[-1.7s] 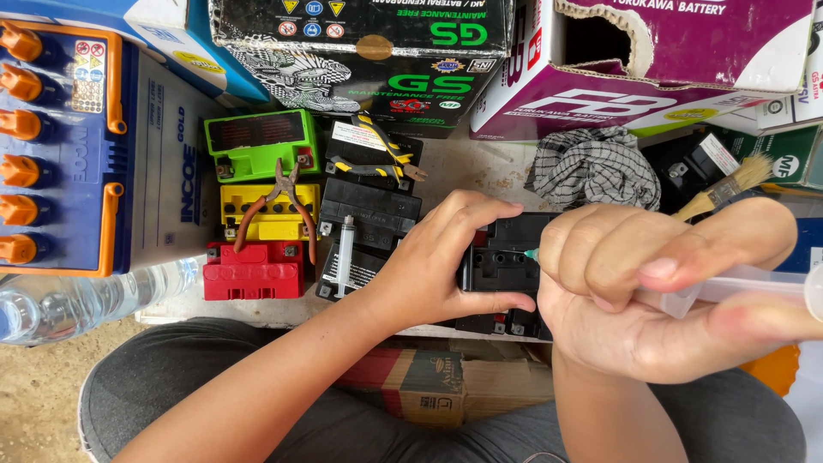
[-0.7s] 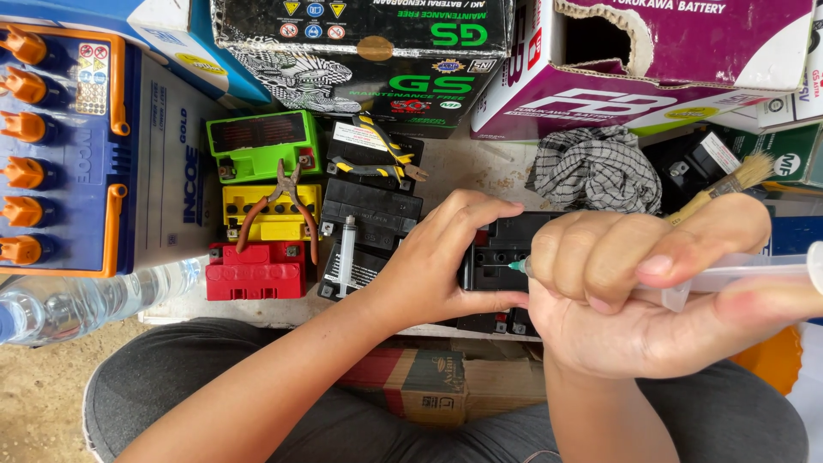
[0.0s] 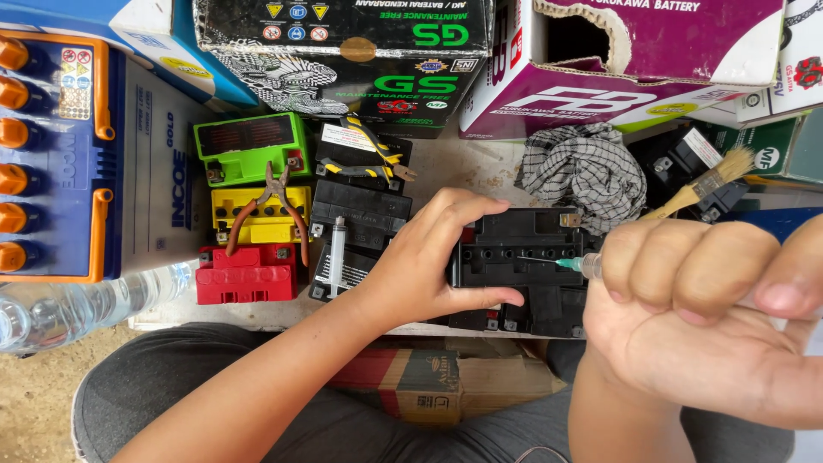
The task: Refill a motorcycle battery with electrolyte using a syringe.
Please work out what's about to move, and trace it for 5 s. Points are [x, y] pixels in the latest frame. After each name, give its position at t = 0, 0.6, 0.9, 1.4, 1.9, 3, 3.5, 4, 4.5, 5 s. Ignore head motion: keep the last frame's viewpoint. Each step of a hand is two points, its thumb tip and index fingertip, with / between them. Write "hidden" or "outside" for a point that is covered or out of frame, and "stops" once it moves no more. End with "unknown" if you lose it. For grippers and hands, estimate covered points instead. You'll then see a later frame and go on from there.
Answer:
clear plastic syringe with green needle hub: [707, 280] [687, 278] [668, 280] [664, 283] [663, 285] [764, 370] outside outside [789, 381] [766, 366]
left hand: [516, 305]/[501, 207] [516, 305]/[501, 208] [516, 306]/[501, 208] [516, 307]/[501, 208] [516, 307]/[502, 208] [520, 302]/[506, 200] [607, 426]/[643, 393] outside [741, 416]/[757, 383] [721, 377]/[731, 362]
right hand: outside/[760, 303] outside/[708, 289] outside/[708, 282] [815, 297]/[715, 285] [791, 300]/[719, 287] [742, 399]/outside outside [815, 415]/outside [775, 386]/[805, 377] [756, 374]/[780, 365]

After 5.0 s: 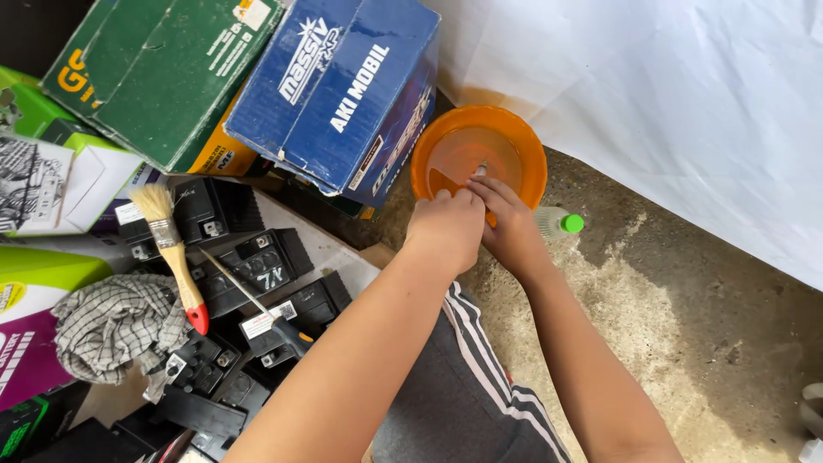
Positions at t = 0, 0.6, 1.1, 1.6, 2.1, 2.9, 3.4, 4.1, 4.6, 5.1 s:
clear plastic syringe with green needle hub: [476, 186] [472, 183] [473, 183] [470, 180] [459, 177] [456, 179] stops
left hand: [467, 233]/[471, 202] [464, 225]/[469, 207] [460, 226]/[467, 207] [454, 209]/[462, 202] [443, 196]/[446, 165] [444, 200]/[442, 177] [445, 206]/[439, 183] [441, 208]/[435, 187] [440, 217]/[432, 195] [435, 221]/[426, 197]
right hand: [470, 208]/[466, 184] [464, 210]/[465, 185] [462, 211]/[464, 186] [458, 206]/[460, 193] [446, 205]/[451, 187] [452, 209]/[448, 194] [453, 214]/[447, 191] [453, 214]/[450, 184] [451, 206]/[452, 184] [450, 207]/[453, 185]

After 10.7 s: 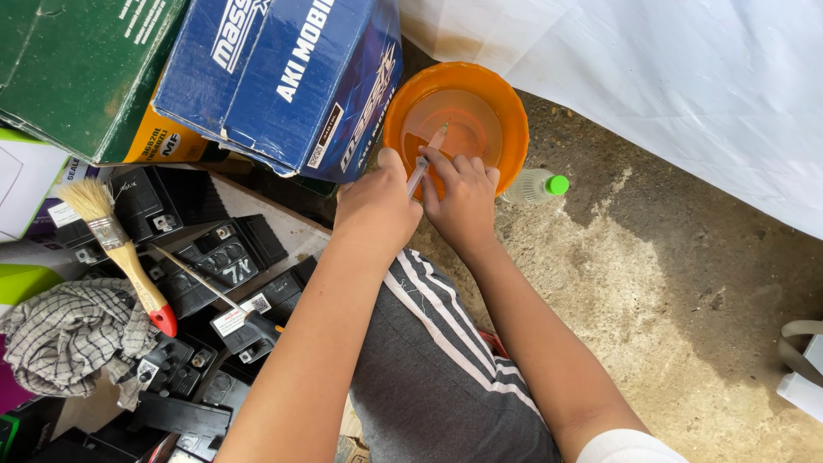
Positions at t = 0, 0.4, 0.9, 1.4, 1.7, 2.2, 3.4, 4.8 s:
clear plastic syringe with green needle hub: [428, 154] [427, 160] [379, 195] [128, 417] outside outside outside outside
left hand: [403, 201]/[393, 179] [400, 199]/[394, 179] [356, 263]/[313, 213] [154, 429]/outside outside outside outside outside
right hand: [424, 174]/[424, 150] [426, 174]/[423, 154] [384, 197]/[373, 171] [116, 433]/[117, 394] outside outside outside outside

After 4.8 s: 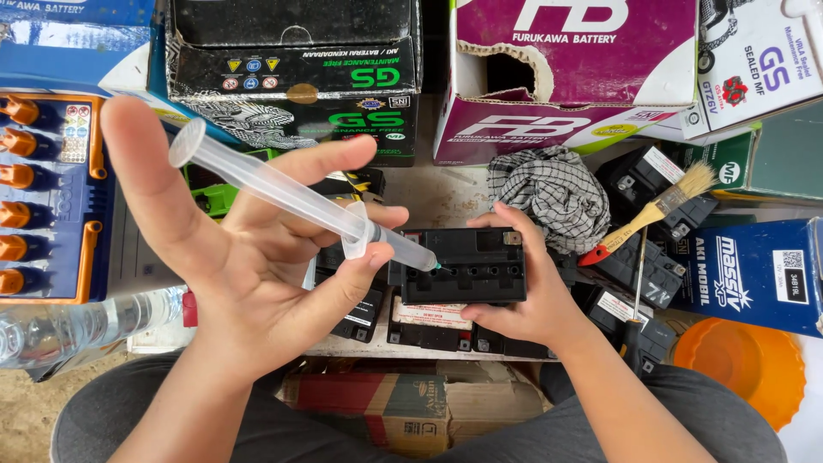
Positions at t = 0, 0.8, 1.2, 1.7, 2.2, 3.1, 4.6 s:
clear plastic syringe with green needle hub: [332, 219] [362, 254] [357, 260] [364, 258] [360, 268] [368, 275] [376, 266]
left hand: [372, 245]/[127, 144] [389, 279]/[222, 217] [380, 284]/[349, 216] [397, 285]/[225, 223] [234, 234]/[388, 261] [260, 263]/[401, 277] [414, 288]/[211, 222]

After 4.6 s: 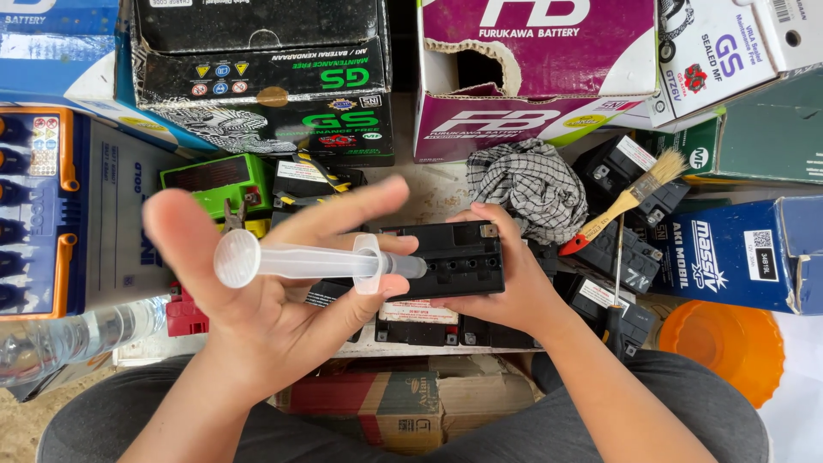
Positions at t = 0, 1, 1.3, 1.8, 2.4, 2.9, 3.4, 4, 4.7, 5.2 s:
left hand: [386, 285]/[159, 225] [343, 280]/[378, 213] [268, 267]/[385, 249] [235, 272]/[387, 257] [249, 260]/[385, 242] [287, 260]/[356, 189] [286, 262]/[359, 195] [286, 263]/[364, 196] [288, 264]/[354, 193] [383, 269]/[255, 231]

